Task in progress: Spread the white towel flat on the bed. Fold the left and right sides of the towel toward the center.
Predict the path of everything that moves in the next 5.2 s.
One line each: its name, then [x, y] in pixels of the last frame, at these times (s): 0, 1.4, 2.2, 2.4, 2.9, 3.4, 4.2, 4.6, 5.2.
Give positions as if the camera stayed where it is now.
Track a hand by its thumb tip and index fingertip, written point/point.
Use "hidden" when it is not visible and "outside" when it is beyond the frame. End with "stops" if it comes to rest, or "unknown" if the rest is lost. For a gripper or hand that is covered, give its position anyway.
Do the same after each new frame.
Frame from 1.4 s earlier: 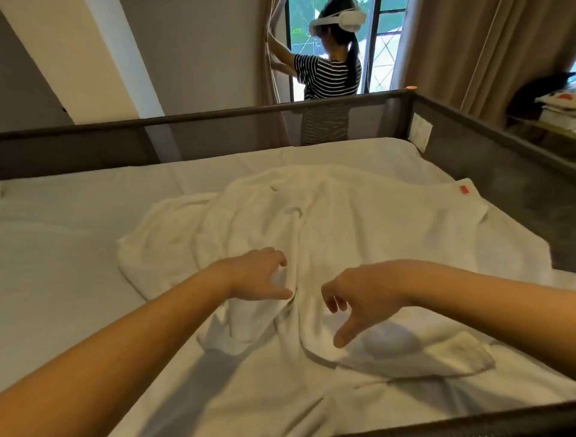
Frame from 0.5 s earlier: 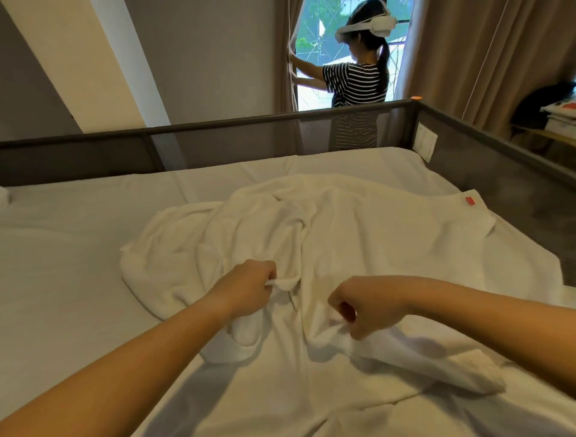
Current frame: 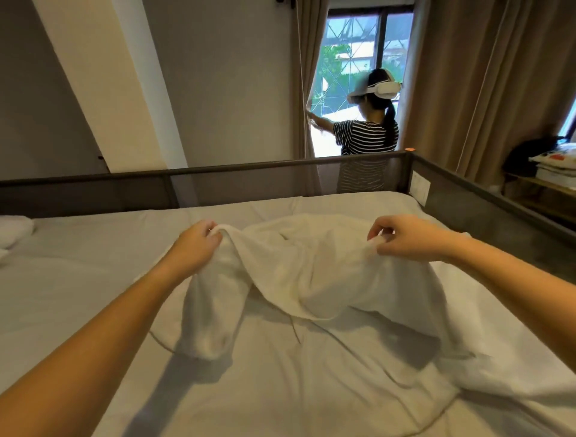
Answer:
white towel: [315, 275] [289, 285] [258, 195] [277, 246] [284, 264] [289, 273] [300, 285] [300, 285] [299, 254]
left hand: [223, 229]/[225, 234] [187, 248]/[181, 252] [124, 180]/[125, 181] [140, 255]/[142, 252] [130, 313]/[135, 307] [152, 339]/[135, 341] [289, 257]/[285, 254] [363, 223]/[359, 218] [395, 226]/[386, 229]
right hand: [373, 246]/[367, 242] [353, 276]/[351, 274] [359, 171]/[352, 162] [373, 252]/[367, 247] [390, 277]/[391, 279] [404, 315]/[398, 311] [445, 273]/[443, 270] [457, 280]/[450, 280] [432, 278]/[424, 278]

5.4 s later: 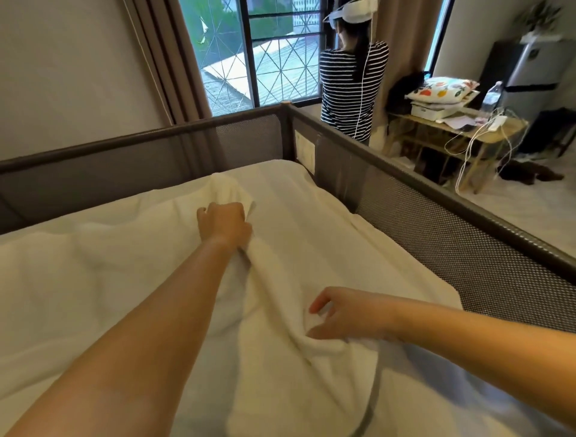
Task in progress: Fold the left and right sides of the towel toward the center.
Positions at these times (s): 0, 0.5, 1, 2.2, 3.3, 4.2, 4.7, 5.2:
white towel: [153, 275] [135, 279] [130, 276] outside outside outside outside outside
left hand: [245, 222]/[241, 223] [246, 226]/[212, 224] [204, 205]/[206, 215] outside outside outside outside [84, 248]/[78, 236]
right hand: [306, 334]/[311, 317] [303, 357]/[296, 329] [306, 317]/[309, 314] outside outside outside outside outside

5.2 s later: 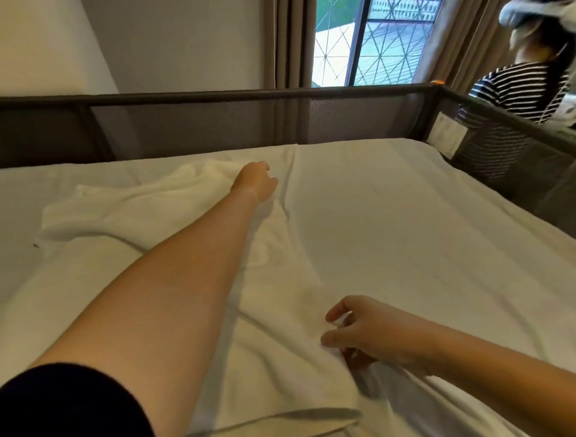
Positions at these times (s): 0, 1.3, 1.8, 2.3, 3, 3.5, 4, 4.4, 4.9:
white towel: [207, 288] [380, 297] [470, 287] [453, 284] [441, 289] [420, 281] [420, 281] [389, 282] [387, 287]
left hand: [275, 177]/[264, 168] [356, 103]/[365, 111] [443, 134]/[440, 138] [444, 166]/[435, 165] [464, 181]/[444, 173] [419, 158]/[397, 147] [289, 193]/[272, 188] [270, 195]/[261, 214] [273, 182]/[271, 182]
right hand: [319, 341]/[327, 323] outside outside outside outside outside [447, 372]/[420, 339] [328, 400]/[351, 359] [347, 412]/[339, 399]

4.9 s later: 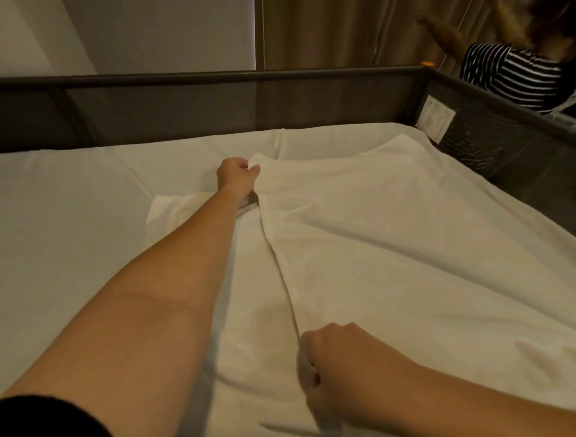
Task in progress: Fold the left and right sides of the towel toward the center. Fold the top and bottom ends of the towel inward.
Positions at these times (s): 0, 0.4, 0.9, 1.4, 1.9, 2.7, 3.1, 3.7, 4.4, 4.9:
white towel: [369, 270] [343, 282] [301, 298] [302, 307] [347, 318] [414, 346] [393, 325] [399, 320] [396, 311] [390, 308]
left hand: [257, 168]/[255, 168] [194, 138]/[196, 134] [128, 186]/[138, 182] [149, 226]/[155, 222] [180, 216]/[181, 209] outside outside outside outside/[234, 431] outside
right hand: [323, 388]/[317, 377] outside/[225, 436] outside outside [321, 376]/[308, 372] outside/[551, 384] outside/[529, 366] outside/[512, 349] [550, 340]/[509, 314] [547, 343]/[511, 321]

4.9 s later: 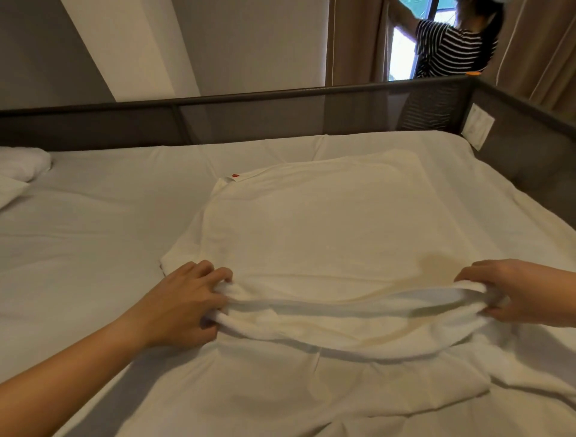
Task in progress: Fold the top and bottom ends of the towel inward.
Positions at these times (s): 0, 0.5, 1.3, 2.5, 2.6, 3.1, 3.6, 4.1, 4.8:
white towel: [328, 248] [327, 243] [328, 248] [325, 248] [325, 249] [335, 254] [345, 280] [332, 231] [316, 197]
left hand: [217, 327]/[213, 319] [181, 323]/[184, 314] [191, 339]/[177, 330] [193, 335]/[205, 310] [191, 336]/[197, 316] [173, 334]/[164, 332] [178, 362]/[192, 344] [203, 223]/[209, 223] [228, 159]/[229, 163]
right hand: [482, 313]/[456, 293] [485, 312]/[457, 293] [488, 315]/[479, 303] [484, 309]/[470, 286] [491, 303]/[483, 290] [529, 318]/[512, 310] [553, 356]/[525, 330] [485, 210]/[483, 202] [416, 143]/[419, 142]

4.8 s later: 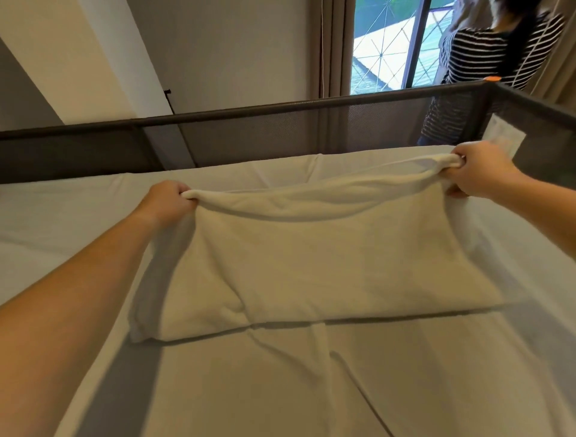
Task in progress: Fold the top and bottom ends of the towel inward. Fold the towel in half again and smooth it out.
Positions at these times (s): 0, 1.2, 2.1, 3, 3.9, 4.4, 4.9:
white towel: [315, 252] [329, 259] [329, 259] [331, 255] [268, 250] [217, 255] [207, 260]
left hand: [197, 199]/[199, 205] [277, 248]/[264, 227] [448, 199]/[416, 194] [432, 192]/[420, 192] [256, 169]/[253, 161] [183, 191]/[182, 182] [164, 222]/[161, 215]
right hand: [440, 172]/[444, 171] [402, 251]/[403, 229] [496, 266]/[499, 279] [492, 268]/[492, 271] [272, 256]/[269, 255] [162, 283]/[165, 277] [136, 312]/[141, 312]

